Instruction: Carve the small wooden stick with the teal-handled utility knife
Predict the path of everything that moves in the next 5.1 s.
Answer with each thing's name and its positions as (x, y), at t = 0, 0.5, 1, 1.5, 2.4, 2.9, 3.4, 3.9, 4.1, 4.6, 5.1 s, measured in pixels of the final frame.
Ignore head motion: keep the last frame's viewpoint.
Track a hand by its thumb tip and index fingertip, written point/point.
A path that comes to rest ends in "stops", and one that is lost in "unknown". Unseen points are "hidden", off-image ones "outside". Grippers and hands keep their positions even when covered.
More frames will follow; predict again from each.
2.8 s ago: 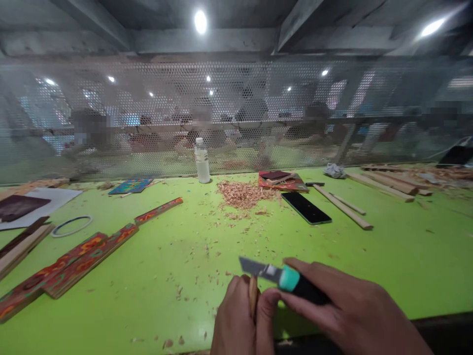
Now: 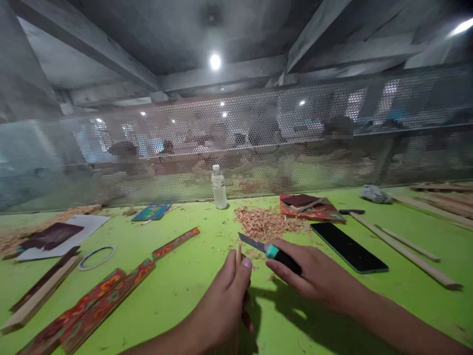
teal and black utility knife: (271, 251) (274, 271) (274, 270) (283, 250) (284, 248) (285, 247) (285, 252) (286, 255) (285, 256) (284, 260) (284, 269)
small pointed wooden stick: (239, 261) (250, 276) (249, 273) (250, 270) (250, 276) (249, 263) (252, 269) (245, 272) stops
left hand: (252, 257)/(256, 262) (264, 270)/(266, 271) (265, 266)/(272, 277) (263, 264)/(265, 281) (272, 272)/(274, 273) (261, 262)/(265, 285) (269, 268)/(255, 302) (272, 272)/(251, 299) (273, 275)/(252, 299) (274, 273)/(254, 298) (272, 282)/(249, 310)
right hand: (270, 262)/(266, 256) (273, 279)/(271, 286) (275, 280)/(264, 268) (282, 256)/(278, 258) unknown

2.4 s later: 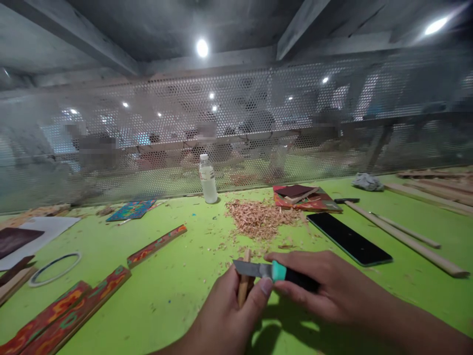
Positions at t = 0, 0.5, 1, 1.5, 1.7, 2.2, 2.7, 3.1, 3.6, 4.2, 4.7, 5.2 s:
teal and black utility knife: (283, 244) (284, 242) (285, 249) (285, 253) (285, 254) (284, 258) (285, 272) (285, 294) (296, 234) (285, 288) (287, 290) (293, 258)
small pointed wooden stick: (244, 282) (243, 267) (247, 276) (238, 281) (238, 281) (238, 282) (239, 279) (247, 294) (251, 297) (251, 301) (251, 305) (246, 295)
left hand: (271, 276)/(272, 275) (257, 265)/(263, 292) (269, 275)/(252, 317) (274, 282)/(246, 314) (276, 285)/(248, 313) (277, 283)/(250, 312) (274, 295)/(244, 329) (282, 324)/(276, 330) (298, 339)/(249, 354) (287, 334)/outside (297, 352)/outside (284, 305)/(253, 348)

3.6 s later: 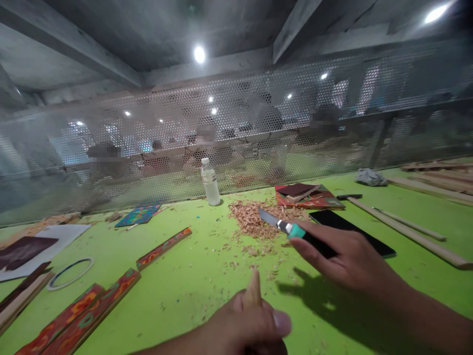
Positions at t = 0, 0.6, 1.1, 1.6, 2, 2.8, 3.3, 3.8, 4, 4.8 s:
teal and black utility knife: (295, 232) (286, 283) (287, 285) (293, 255) (289, 282) (291, 256) (285, 287) (291, 253) (292, 271) (293, 265)
small pointed wooden stick: (253, 292) (252, 296) (253, 299) (249, 291) (248, 301) (246, 288) (253, 304) (256, 309) (253, 306) (259, 315)
left hand: (295, 328)/(253, 346) (285, 323)/(245, 349) (295, 338)/(251, 354) (283, 298)/(257, 341) (286, 302)/(265, 328) (284, 298)/(257, 337) (293, 333)/(256, 346) (309, 354)/outside outside outside
right hand: (289, 247)/(282, 240) (285, 307)/(279, 286) (285, 293)/(280, 276) (287, 267)/(295, 272) (284, 298)/(289, 294) (282, 267)/(291, 271) (281, 307)/(294, 301) (284, 264)/(292, 269) (284, 286)/(296, 285) (285, 285)/(300, 287)

